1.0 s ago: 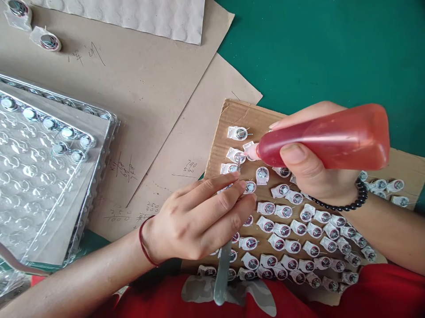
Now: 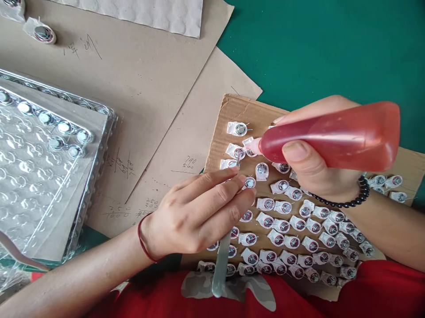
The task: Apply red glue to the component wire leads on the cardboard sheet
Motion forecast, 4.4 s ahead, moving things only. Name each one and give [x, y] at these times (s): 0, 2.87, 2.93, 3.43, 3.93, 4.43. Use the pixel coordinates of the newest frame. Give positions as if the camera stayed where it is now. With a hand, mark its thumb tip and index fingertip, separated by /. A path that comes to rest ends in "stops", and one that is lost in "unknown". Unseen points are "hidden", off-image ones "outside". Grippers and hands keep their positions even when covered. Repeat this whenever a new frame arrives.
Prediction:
red glue squeeze bottle: [329, 140] [333, 169] [332, 170] [332, 167] [332, 163] [333, 163]
metal tweezers: [226, 233] [178, 181] stops
left hand: [240, 212]/[253, 194] [219, 171]/[235, 162] [219, 171]/[236, 163] [217, 170]/[235, 163] [218, 170]/[237, 162] [217, 171]/[238, 163]
right hand: [275, 145]/[278, 138] [273, 191]/[284, 175] [274, 190]/[285, 175] unknown

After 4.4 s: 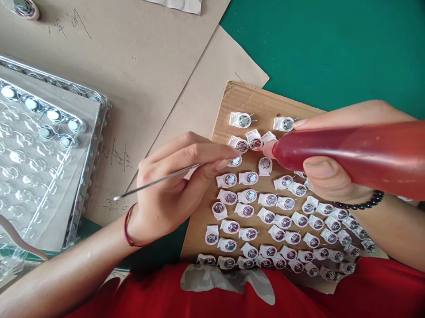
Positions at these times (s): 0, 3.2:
red glue squeeze bottle: [351, 155] outside
metal tweezers: [175, 173] [164, 132]
left hand: [218, 164]/[241, 155] [161, 109]/[174, 107]
right hand: [287, 170]/[316, 176] outside

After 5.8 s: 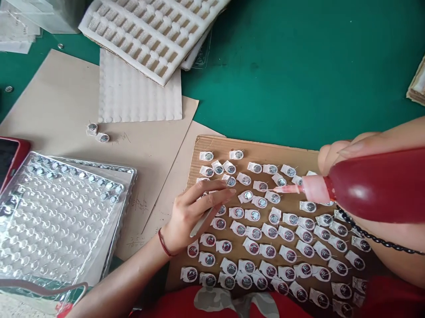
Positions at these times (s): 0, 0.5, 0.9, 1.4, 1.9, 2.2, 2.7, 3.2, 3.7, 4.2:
metal tweezers: [207, 212] [219, 240] [220, 235] stops
left hand: [217, 202]/[232, 194] [225, 229]/[240, 219] [227, 223]/[239, 213] [232, 219]/[240, 212] stops

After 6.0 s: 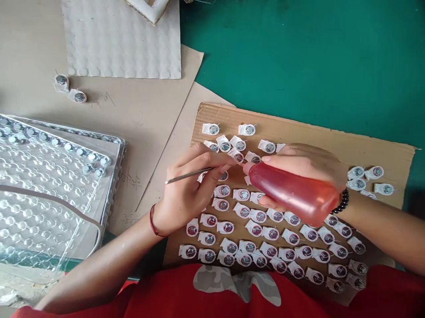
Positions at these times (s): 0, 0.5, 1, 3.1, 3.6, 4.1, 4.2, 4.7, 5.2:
red glue squeeze bottle: [292, 191] [283, 193] [288, 193] hidden hidden hidden outside outside outside
metal tweezers: [201, 171] [202, 173] [201, 173] [198, 175] [205, 179] [125, 164] [120, 157] [141, 143] [151, 135]
left hand: [222, 168]/[235, 163] [222, 169]/[233, 164] [221, 169]/[235, 164] [222, 170]/[234, 164] [224, 174]/[236, 170] [151, 160]/[162, 137] [140, 153]/[152, 128] [151, 136]/[159, 118] [143, 119]/[157, 109]
right hand: [249, 199]/[253, 169] [252, 197]/[257, 167] [252, 198]/[258, 176] unknown

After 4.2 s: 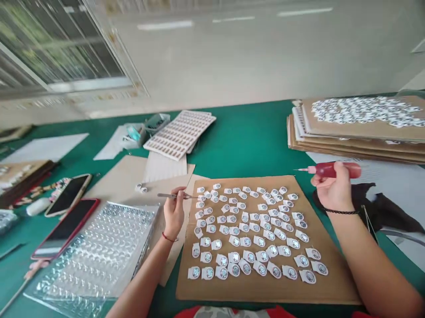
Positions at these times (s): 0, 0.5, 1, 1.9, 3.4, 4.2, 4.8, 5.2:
red glue squeeze bottle: [334, 170] [316, 168] [315, 168] [336, 165] hidden [268, 172] [258, 186] [257, 190]
metal tweezers: [176, 195] [179, 194] [181, 193] [232, 155] [254, 217] [252, 220] stops
left hand: [182, 191]/[184, 187] [183, 190]/[184, 186] [181, 186]/[183, 184] [239, 158]/[238, 150] [257, 214]/[261, 212] [254, 218]/[257, 217] stops
right hand: [337, 158]/[320, 160] [320, 163]/[307, 165] [317, 164]/[304, 167] [339, 156]/[325, 163] unknown

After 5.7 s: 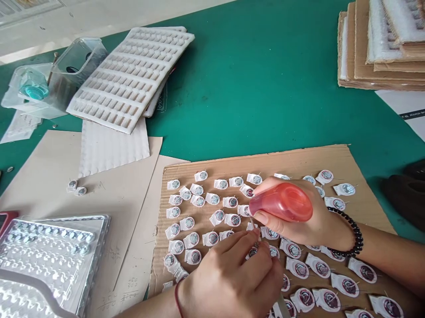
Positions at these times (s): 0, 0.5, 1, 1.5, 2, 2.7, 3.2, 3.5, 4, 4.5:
red glue squeeze bottle: [282, 203] [282, 201] [282, 199] [284, 204] [284, 202] [288, 216] [289, 218] [290, 216] [292, 213] [293, 202]
metal tweezers: [271, 274] [271, 273] [271, 273] [271, 274] [271, 272] [223, 218] [222, 218] [221, 217] [217, 217] [213, 216]
left hand: [273, 272]/[274, 263] [272, 275]/[274, 265] [272, 272]/[275, 266] [271, 267]/[273, 263] [271, 265]/[275, 262] [233, 214]/[247, 220] [235, 214]/[247, 218] stops
right hand: [259, 218]/[256, 204] [259, 214]/[258, 202] [258, 212]/[259, 198] [259, 215]/[262, 198] [260, 213]/[266, 202] [261, 228]/[270, 214] [261, 229]/[267, 214] [260, 226]/[265, 211] [261, 228]/[263, 206] [264, 221]/[266, 203]

